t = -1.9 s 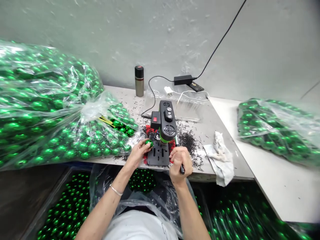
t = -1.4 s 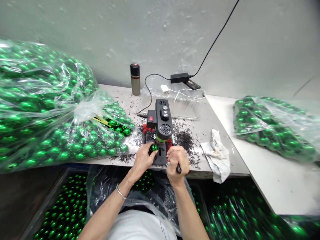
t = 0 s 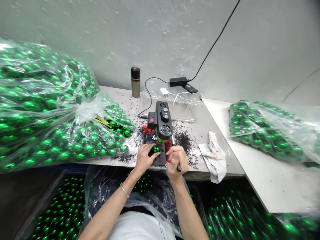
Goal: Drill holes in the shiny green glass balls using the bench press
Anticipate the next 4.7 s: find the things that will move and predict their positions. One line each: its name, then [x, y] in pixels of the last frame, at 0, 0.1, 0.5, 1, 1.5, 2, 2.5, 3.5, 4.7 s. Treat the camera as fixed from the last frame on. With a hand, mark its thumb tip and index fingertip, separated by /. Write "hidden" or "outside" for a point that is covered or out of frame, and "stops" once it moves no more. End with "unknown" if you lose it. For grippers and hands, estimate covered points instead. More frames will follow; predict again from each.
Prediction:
bench press lever with black handle: [178, 167] [183, 162] [179, 166] [179, 166] [182, 163] [182, 163] [173, 169] [177, 167] [177, 167]
shiny green glass ball: [156, 149] [154, 151] [143, 195] hidden hidden hidden hidden hidden hidden
shiny green glass ball: hidden hidden hidden [135, 136] [147, 146] [155, 149] [157, 149] [156, 148] hidden
shiny green glass ball: hidden hidden hidden hidden [131, 141] [131, 141] [131, 141] [131, 141] [147, 147]
left hand: [157, 151]/[156, 145] [156, 155]/[155, 148] [133, 139]/[134, 134] [138, 138]/[137, 133] [150, 146]/[149, 143] [156, 151]/[156, 145] [158, 151]/[157, 145] [158, 151]/[157, 145] [151, 148]/[150, 142]

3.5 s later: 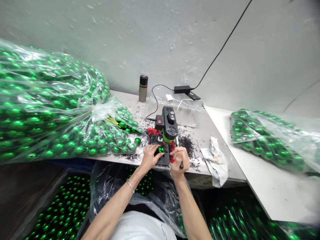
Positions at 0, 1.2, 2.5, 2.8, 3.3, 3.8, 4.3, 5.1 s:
shiny green glass ball: [138, 141] [153, 147] [160, 149] [161, 148] [162, 148] [162, 148] [161, 149] [155, 157]
left hand: [162, 152]/[162, 146] [156, 148]/[155, 143] [161, 153]/[159, 147] [163, 152]/[161, 147] [163, 153]/[161, 148] [163, 153]/[161, 148] [163, 152]/[161, 147] [143, 133]/[143, 133]
right hand: [179, 152]/[173, 158] [179, 151]/[173, 157] [179, 150]/[174, 158] [179, 152]/[173, 158] [176, 158]/[170, 162] [175, 160]/[170, 162] [177, 155]/[172, 160] [179, 150]/[173, 157]

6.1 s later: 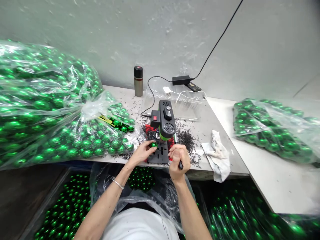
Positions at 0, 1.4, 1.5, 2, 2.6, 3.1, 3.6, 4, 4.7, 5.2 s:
shiny green glass ball: [154, 145] [155, 144] [155, 144] [159, 148] [159, 148] [159, 148] [159, 147] [159, 148] [145, 175] [145, 178]
left hand: [157, 147]/[156, 142] [155, 147]/[155, 141] [155, 147]/[155, 141] [160, 150]/[159, 144] [160, 150]/[159, 144] [160, 151]/[159, 144] [160, 150]/[159, 144] [160, 150]/[159, 144] [146, 178]/[145, 171] [146, 181]/[145, 175]
right hand: [176, 151]/[170, 157] [175, 154]/[170, 160] [175, 154]/[170, 160] [175, 154]/[169, 160] [174, 155]/[168, 160] [174, 159]/[168, 162] [173, 158]/[167, 161] [179, 149]/[172, 156] stops

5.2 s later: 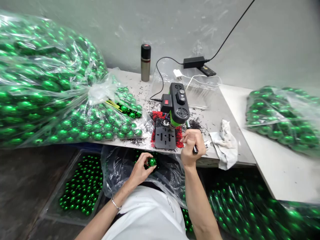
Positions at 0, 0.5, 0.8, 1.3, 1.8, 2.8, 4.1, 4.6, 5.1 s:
bench press lever with black handle: [195, 149] [195, 151] [194, 152] [194, 150] [194, 150] [196, 149] [186, 154] [194, 151] [193, 151]
shiny green glass ball: hidden hidden hidden hidden [156, 125] [167, 131] [167, 133] [156, 160] hidden
left hand: [153, 164]/[153, 159] [154, 163]/[154, 158] [156, 160]/[152, 154] [140, 116]/[144, 115] [154, 124]/[154, 123] [166, 136]/[165, 130] [168, 137]/[167, 131] [148, 128]/[150, 122] [152, 118]/[151, 115]
right hand: [190, 134]/[183, 143] [190, 136]/[182, 143] [189, 137]/[182, 144] [189, 137]/[182, 144] [189, 136]/[182, 144] [190, 135]/[184, 143] [186, 142]/[179, 149] [190, 136]/[183, 145] [188, 137]/[182, 145]

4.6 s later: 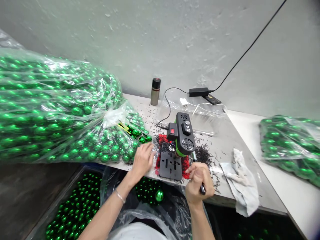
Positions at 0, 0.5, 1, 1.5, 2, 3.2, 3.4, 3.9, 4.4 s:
bench press lever with black handle: [202, 189] [201, 189] [201, 189] [200, 189] [193, 190] [202, 187] stops
shiny green glass ball: hidden [156, 141] [166, 157] [174, 160] [175, 161] [163, 182] [163, 182] hidden hidden
shiny green glass ball: hidden hidden [151, 151] [151, 151] [151, 151] hidden hidden [164, 156] [169, 158]
left hand: [154, 153]/[156, 146] [158, 142]/[157, 139] [167, 159]/[166, 154] [173, 163]/[172, 157] [174, 164]/[173, 158] [159, 158]/[157, 150] [155, 151]/[151, 150] [167, 156]/[165, 152] [171, 161]/[171, 154]
right hand: [197, 170]/[189, 180] [195, 171]/[188, 180] [195, 170]/[188, 180] [195, 171]/[187, 179] [190, 177]/[183, 181] [198, 167]/[189, 174] stops

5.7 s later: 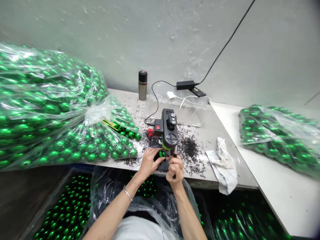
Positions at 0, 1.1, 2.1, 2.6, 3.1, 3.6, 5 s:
bench press lever with black handle: [174, 175] [185, 173] [185, 173] [193, 167] [186, 174] [179, 177] [184, 175]
shiny green glass ball: [138, 136] [143, 139] [146, 139] [159, 149] [162, 152] [162, 153] hidden
left hand: [163, 155]/[162, 149] [141, 132]/[140, 137] [152, 139]/[150, 135] [160, 152]/[159, 145] [163, 156]/[162, 149] [163, 156]/[162, 149] [141, 134]/[140, 131]
right hand: [173, 166]/[168, 169] [181, 158]/[174, 165] [181, 158]/[173, 165] [187, 149]/[180, 161] [181, 159]/[174, 165] [177, 166]/[170, 169] [180, 159]/[175, 168]

